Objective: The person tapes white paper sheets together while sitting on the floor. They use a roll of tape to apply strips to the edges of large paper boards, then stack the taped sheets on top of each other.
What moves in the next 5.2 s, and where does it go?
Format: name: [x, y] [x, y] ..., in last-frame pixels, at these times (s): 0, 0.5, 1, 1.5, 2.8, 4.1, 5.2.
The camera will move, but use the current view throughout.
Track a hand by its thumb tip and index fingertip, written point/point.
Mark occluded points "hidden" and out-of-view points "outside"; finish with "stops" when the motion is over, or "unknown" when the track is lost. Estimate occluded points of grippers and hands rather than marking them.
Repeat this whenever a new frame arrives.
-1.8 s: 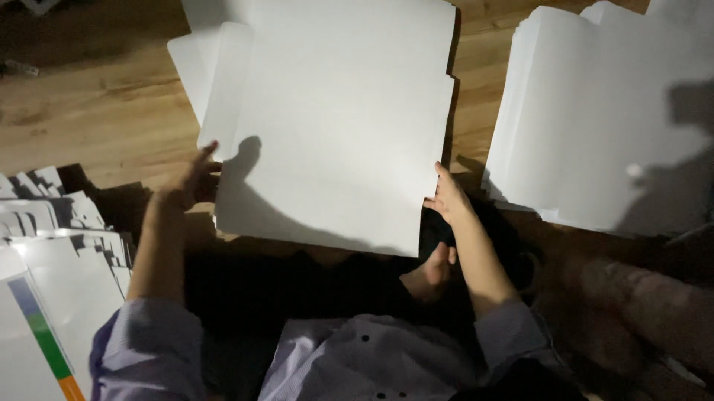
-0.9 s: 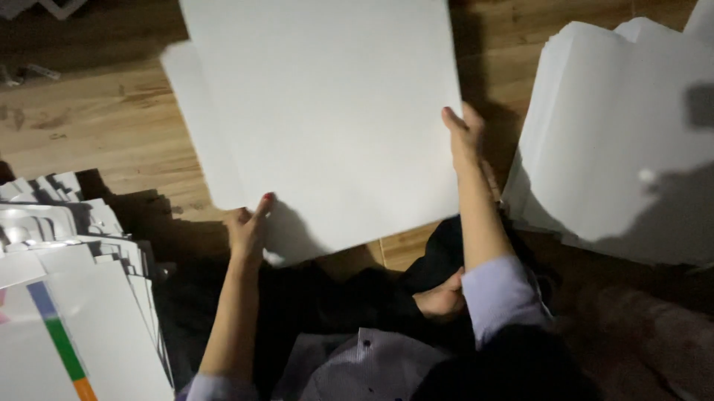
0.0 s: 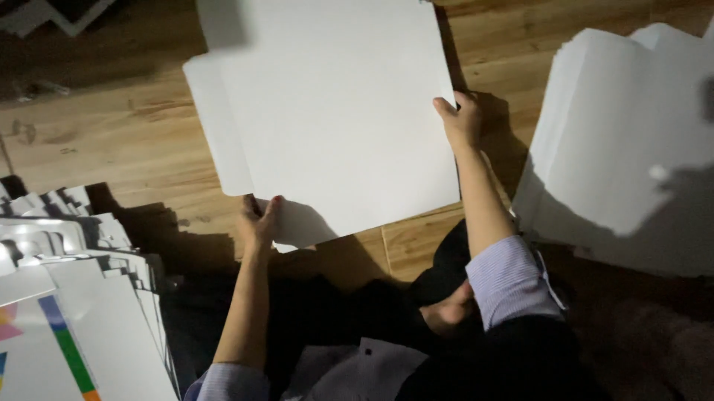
first bunch of white die-cut sheets: [326, 106] [327, 115] [329, 126] [335, 146] [313, 142] stops
second bunch of white die-cut sheets: [630, 150] [630, 150] [630, 150] [630, 150] [652, 153] [642, 152] [640, 146]
left hand: [277, 197]/[259, 193] [281, 224]/[260, 220] [265, 229]/[254, 219] [294, 267]/[281, 241] [285, 270]/[279, 251] [285, 265]/[271, 249] [279, 266]/[270, 252]
right hand: [438, 100]/[449, 92] [455, 171]/[456, 177] [439, 194]/[444, 199] [467, 201]/[474, 194] [628, 272]/[589, 255] [577, 248]/[539, 249] [576, 214]/[568, 212]

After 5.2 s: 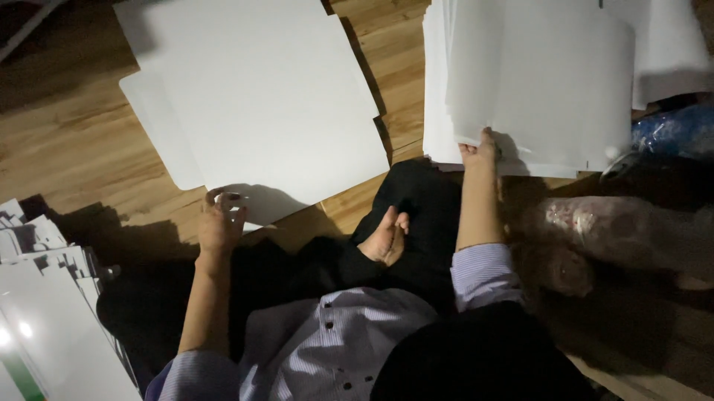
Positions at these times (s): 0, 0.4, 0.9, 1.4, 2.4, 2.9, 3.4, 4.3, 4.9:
second bunch of white die-cut sheets: [538, 80] [529, 89] [506, 117] [496, 134] [506, 128] [500, 140] [367, 59] [225, 83] [226, 89]
left hand: [244, 210]/[234, 197] [357, 141]/[362, 142] [442, 167]/[422, 158] [440, 222]/[419, 203] [407, 109]/[396, 105] [425, 102]/[407, 95] [259, 121]/[242, 132] [196, 180]/[188, 175] [206, 185]/[191, 184]
right hand: [490, 125]/[486, 128] [492, 162]/[492, 168] [494, 206]/[483, 216] [531, 220]/[521, 224] [551, 201]/[537, 204] [537, 212]/[543, 235] [467, 100]/[495, 86] [324, 70]/[331, 55] [332, 78]/[343, 54]

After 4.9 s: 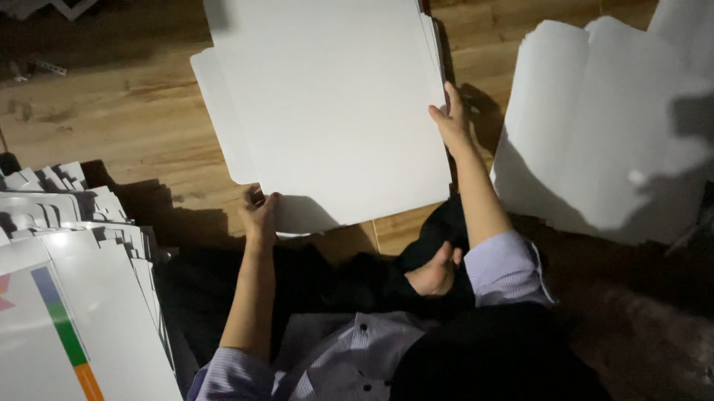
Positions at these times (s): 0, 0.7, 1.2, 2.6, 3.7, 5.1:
second bunch of white die-cut sheets: [326, 102] [321, 116] [327, 111] [328, 138] stops
roll of white tape: hidden [526, 277] [526, 277] [586, 286] [329, 237] [318, 226]
left hand: [277, 193]/[261, 187] [284, 199]/[256, 185] [280, 191]/[258, 188] [280, 197]/[255, 179] [321, 253]/[302, 247] [299, 254]/[275, 223]
right hand: [432, 105]/[450, 82] [433, 183]/[437, 178] [422, 200]/[449, 166] [595, 266]/[593, 258] [308, 222]/[312, 218] [286, 217]/[288, 215]

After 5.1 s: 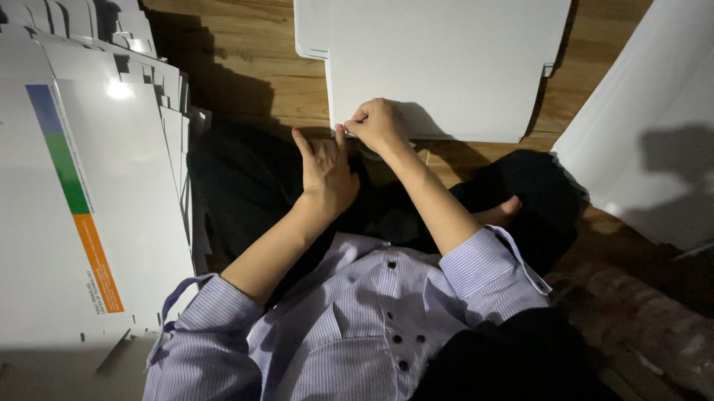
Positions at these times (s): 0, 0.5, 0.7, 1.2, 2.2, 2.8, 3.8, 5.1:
roll of white tape: [385, 147] [420, 151] [501, 144] [570, 163] [540, 163] hidden [532, 166] hidden
left hand: [355, 172]/[337, 129] [341, 153]/[335, 124] [338, 149]/[334, 124] [334, 160]/[330, 127] [336, 167]/[325, 128] [444, 179]/[444, 122] [492, 165]/[515, 137] [510, 145]/[523, 125]
right hand: [348, 126]/[351, 125] [380, 121]/[394, 100] [458, 124]/[466, 122] [541, 140]/[544, 137] [530, 135]/[528, 132] [527, 134]/[527, 131] [521, 135]/[521, 129] [521, 140]/[520, 131]

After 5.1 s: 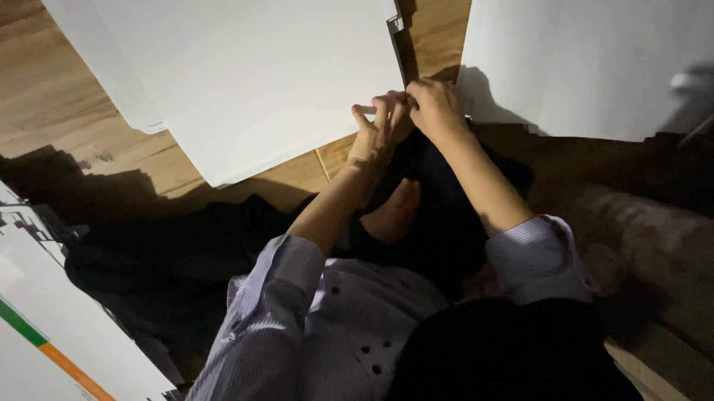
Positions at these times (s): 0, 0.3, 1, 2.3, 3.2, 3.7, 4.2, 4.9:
white folder sheet with colourful printed side: [245, 67] [245, 67] [247, 55] [215, 27] [35, 172] [0, 336] [24, 334] [24, 334]
roll of white tape: hidden hidden [402, 141] [399, 155] [272, 290] [353, 192] [387, 132] [382, 135]
left hand: [395, 121]/[395, 97] [392, 115]/[403, 94] [239, 138]/[192, 137] [201, 167]/[203, 173] [116, 215]/[116, 173] outside [156, 241]/[104, 236] [281, 171]/[255, 127]
right hand: [416, 105]/[410, 97] [409, 90]/[410, 92] [358, 98]/[389, 86] [356, 120]/[383, 112] [120, 205]/[286, 230] [319, 171]/[328, 175] [342, 145]/[348, 143] [342, 132]/[341, 131]

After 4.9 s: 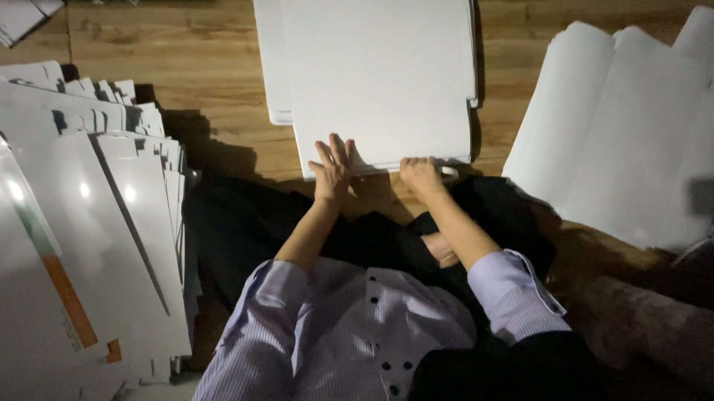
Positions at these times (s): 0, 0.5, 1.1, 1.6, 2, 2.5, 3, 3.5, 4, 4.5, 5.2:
roll of white tape: [443, 175] [378, 190] [343, 180] [337, 174] [335, 176] [333, 174] [360, 173] [389, 173] [419, 172] [500, 164] [502, 170]
left hand: [347, 185]/[347, 141] [346, 217]/[316, 211] [345, 208]/[321, 207] [346, 206]/[323, 203] [336, 203]/[317, 204] [310, 162]/[308, 165] [315, 159]/[308, 161] [311, 165]/[305, 162] [315, 166]/[309, 164] [321, 168]/[307, 167] [319, 172]/[304, 172]
right hand: [411, 165]/[411, 164] [365, 173]/[368, 172] [323, 161]/[325, 159] [320, 161]/[323, 159] [318, 158]/[320, 157] [325, 154]/[326, 157] [317, 155]/[322, 156] [330, 161]/[319, 158] [395, 154]/[401, 154] [480, 154]/[482, 152] [485, 156]/[486, 154]

